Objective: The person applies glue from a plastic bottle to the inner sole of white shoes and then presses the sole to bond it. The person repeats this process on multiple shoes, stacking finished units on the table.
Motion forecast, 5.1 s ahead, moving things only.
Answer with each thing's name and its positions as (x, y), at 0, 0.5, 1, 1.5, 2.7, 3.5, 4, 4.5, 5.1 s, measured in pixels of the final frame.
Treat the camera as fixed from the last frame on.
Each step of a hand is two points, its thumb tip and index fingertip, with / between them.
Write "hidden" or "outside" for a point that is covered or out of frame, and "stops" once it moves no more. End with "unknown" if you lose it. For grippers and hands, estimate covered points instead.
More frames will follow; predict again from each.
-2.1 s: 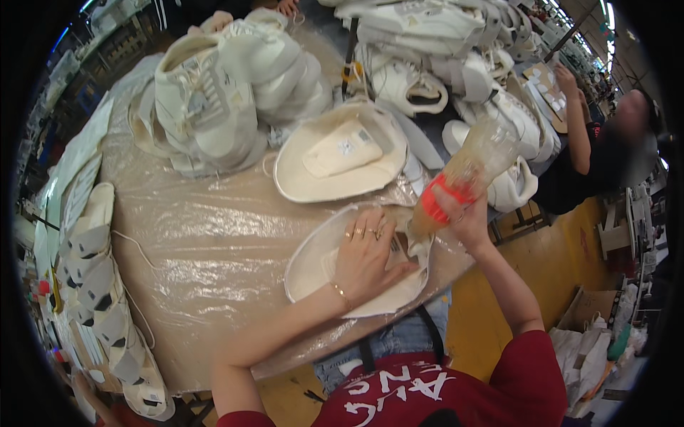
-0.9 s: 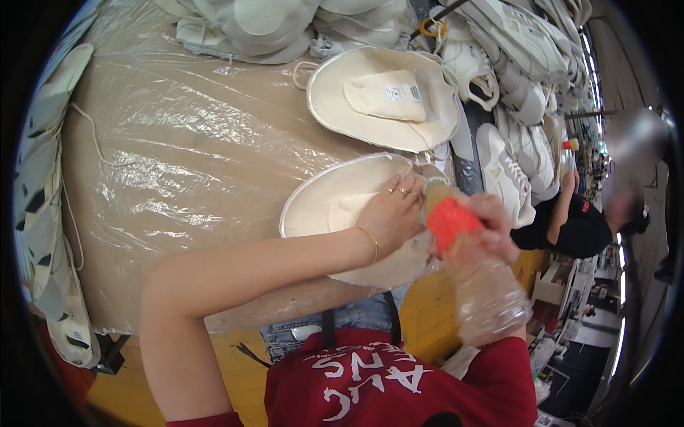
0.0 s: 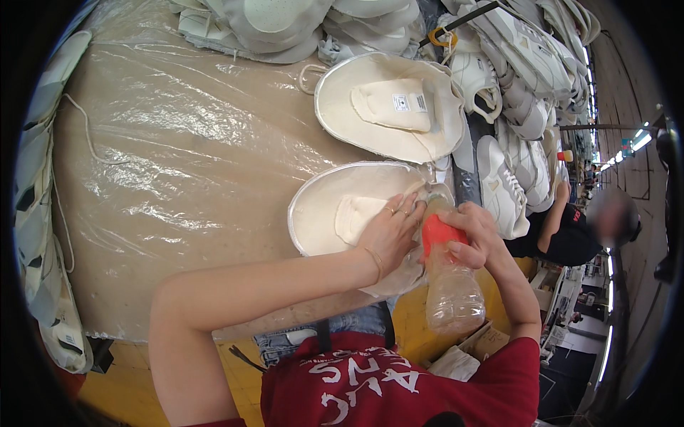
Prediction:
clear plastic glue bottle with red label: (449, 262) (444, 156) (456, 187) (458, 211) (503, 236) (514, 225) (485, 246) (462, 217) (462, 217)
white shoe upper with cream lining: (363, 224) (365, 220) (364, 216) (360, 215) (382, 218) (378, 223) (373, 212) (367, 214) (369, 218)
left hand: (409, 245)/(417, 219) (419, 239)/(422, 208) (442, 247)/(430, 200) (419, 235)/(432, 206) (416, 273)/(428, 263) (416, 261)/(418, 254) (410, 249)/(415, 243) (421, 249)/(423, 243) (430, 250)/(423, 243)
right hand: (443, 244)/(446, 228) (426, 198)/(439, 150) (432, 210)/(461, 174) (428, 232)/(461, 200) (447, 245)/(459, 234) (457, 238)/(476, 213) (469, 253)/(480, 234) (444, 246)/(447, 257) (442, 243)/(433, 251)

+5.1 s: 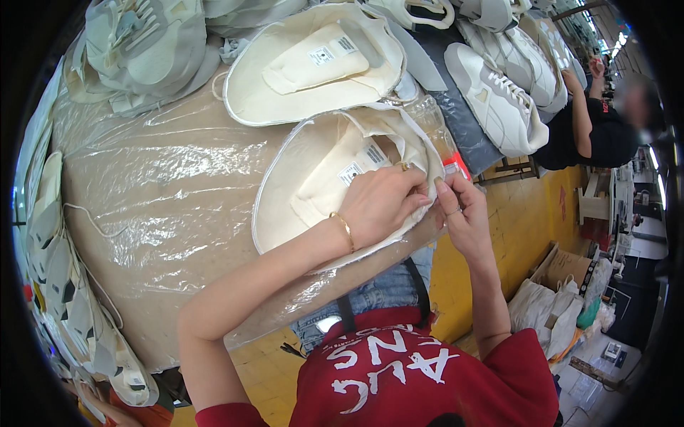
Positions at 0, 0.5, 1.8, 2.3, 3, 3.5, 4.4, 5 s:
clear plastic glue bottle with red label: (442, 146) (442, 146) (442, 146) (460, 153) (578, 249) (416, 261) (393, 219) (369, 210)
white shoe upper with cream lining: (344, 187) (347, 187) (334, 195) (355, 189) (362, 192) (363, 198) (357, 191) (351, 198)
left hand: (424, 198)/(415, 193) (415, 199)/(409, 189) (389, 226)/(400, 212) (394, 222)/(415, 206) (393, 222)/(418, 206) (397, 224)/(413, 207) (384, 224)/(398, 214) (382, 227)/(402, 210)
right hand: (438, 185)/(434, 197) (445, 179)/(442, 183) (432, 205)/(452, 190) (472, 191)/(473, 150) (561, 260)/(613, 185) (431, 212)/(435, 213) (410, 176)/(405, 208) (418, 197)/(395, 169)

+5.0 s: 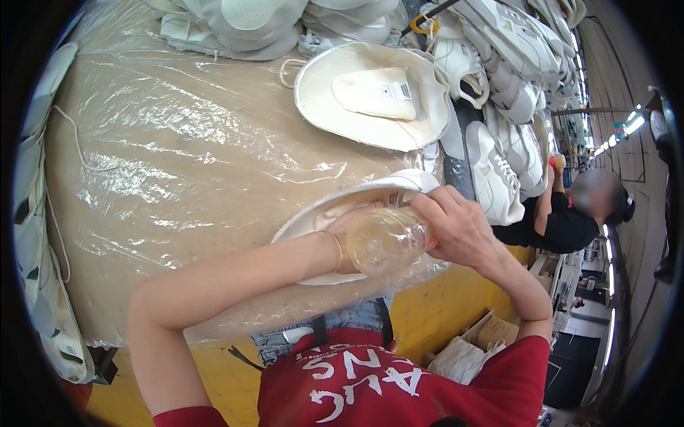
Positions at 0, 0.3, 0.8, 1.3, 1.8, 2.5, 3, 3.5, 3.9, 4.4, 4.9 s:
clear plastic glue bottle with red label: (389, 237) (449, 214) (462, 199) (456, 193) (443, 190) (448, 206) stops
white shoe upper with cream lining: (351, 222) (348, 218) (363, 217) (293, 233) (95, 200) stops
white shoe upper with cream lining: (372, 95) (372, 95) (372, 95) (372, 95) (372, 95) (373, 100) (312, 235) (315, 238) (312, 246) (308, 252) (311, 254)
left hand: (374, 255)/(393, 244) (377, 250)/(400, 244) (349, 242)/(351, 209) (197, 237)/(193, 226) (124, 76)/(130, 36) (338, 149)/(358, 126) (376, 236)/(352, 235) (390, 245)/(370, 232) (400, 240)/(379, 250) (370, 247)/(344, 255) (368, 235)/(349, 243)
right hand: (421, 237)/(415, 209) (433, 248)/(437, 218) (446, 213)/(474, 198) (440, 210)/(468, 194) (429, 214)/(461, 189) (436, 97)/(435, 100) (393, 224)/(395, 230) (391, 220)/(405, 221) (408, 232)/(401, 251) (413, 225)/(421, 226) (408, 208)/(415, 219)

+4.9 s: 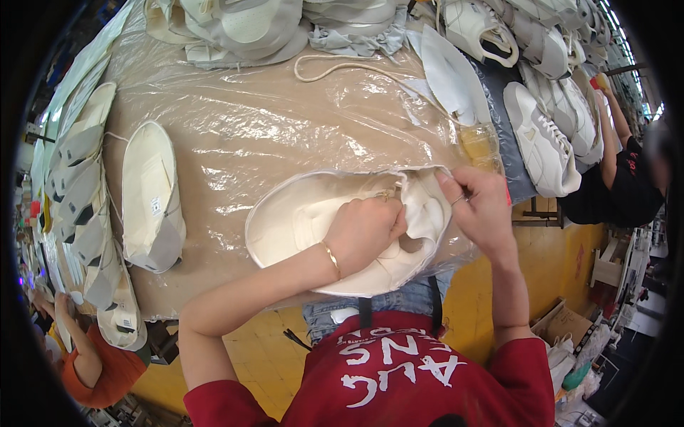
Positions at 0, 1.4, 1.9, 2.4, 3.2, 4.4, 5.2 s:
clear plastic glue bottle with red label: (484, 160) (484, 160) (484, 160) (484, 160) (484, 160) (565, 168) (405, 224)
white shoe upper with cream lining: (347, 231) (359, 230) (357, 235) (353, 230) (355, 222) (368, 213) (370, 215)
left hand: (403, 210)/(386, 220) (422, 246)/(432, 233) (394, 244)/(410, 234) (407, 247)/(416, 227) (421, 234)/(428, 183) (428, 228)/(426, 180) (420, 227)/(431, 187)
right hand: (439, 179)/(450, 190) (454, 244)/(444, 203) (459, 248)/(447, 214) (427, 260)/(438, 195) (425, 248)/(436, 170) (562, 179)/(563, 146) (422, 208)/(405, 218)

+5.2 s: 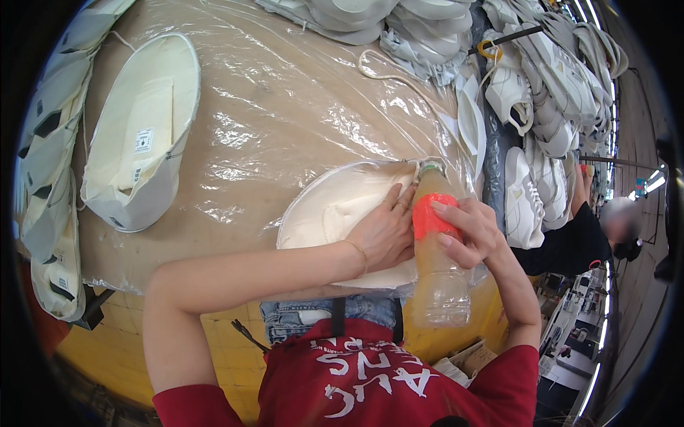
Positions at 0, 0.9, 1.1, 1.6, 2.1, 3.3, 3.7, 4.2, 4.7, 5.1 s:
clear plastic glue bottle with red label: (438, 243) (398, 244) (408, 241) (408, 241) (462, 191) (418, 292) (430, 258) (448, 248) (417, 267) (413, 210)
white shoe upper with cream lining: (358, 222) (357, 223) (361, 218) (359, 219) (359, 225) (372, 226) (370, 229) (369, 224) (373, 220) (363, 223)
left hand: (411, 246)/(430, 212) (412, 222)/(440, 218) (407, 194)/(440, 208) (439, 245)/(442, 216) (425, 250)/(422, 216) (416, 238)/(440, 208) (411, 238)/(431, 207) (417, 246)/(429, 210) (426, 239)/(443, 204) (426, 247)/(427, 219)
right hand: (437, 231)/(436, 237) (427, 233)/(414, 207) (423, 226)/(409, 215) (429, 221)/(422, 186) (435, 235)/(455, 191) (428, 271)/(424, 257) (439, 247)/(427, 245) (447, 247)/(436, 266) (440, 259)/(431, 234) (447, 216)/(446, 185)

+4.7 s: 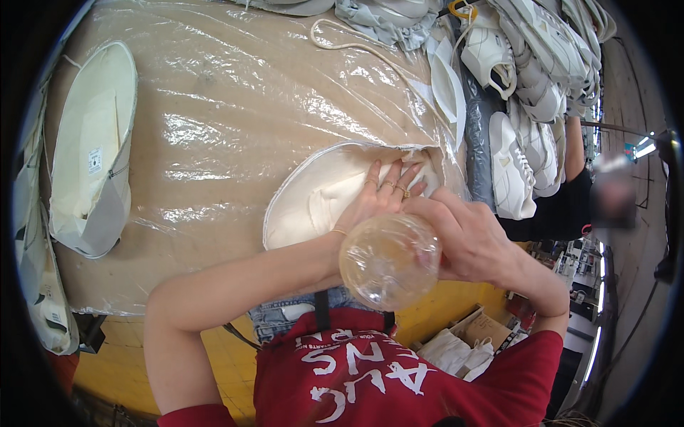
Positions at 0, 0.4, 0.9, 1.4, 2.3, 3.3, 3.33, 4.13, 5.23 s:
clear plastic glue bottle with red label: (393, 258) (381, 195) (494, 158) (447, 167) (446, 183) (476, 205) (476, 205) (476, 205) hidden
white shoe upper with cream lining: (347, 203) (338, 207) (349, 206) (345, 209) (350, 207) (353, 206) (355, 206) (372, 209) (84, 61)
left hand: (408, 219)/(422, 179) (409, 227)/(407, 196) (412, 223)/(414, 184) (412, 224)/(410, 190) (409, 221)/(415, 180) (415, 224)/(423, 183) (415, 225)/(423, 185) (50, 263)/(40, 242) (54, 147)/(63, 100)
right hand: (423, 243)/(409, 217) (426, 194)/(421, 159) (457, 180)/(470, 145) (427, 201)/(439, 169) (423, 207)/(445, 166) (454, 192)/(458, 189) (450, 196)/(453, 199) (333, 168)/(329, 149) (104, 65)/(116, 49)

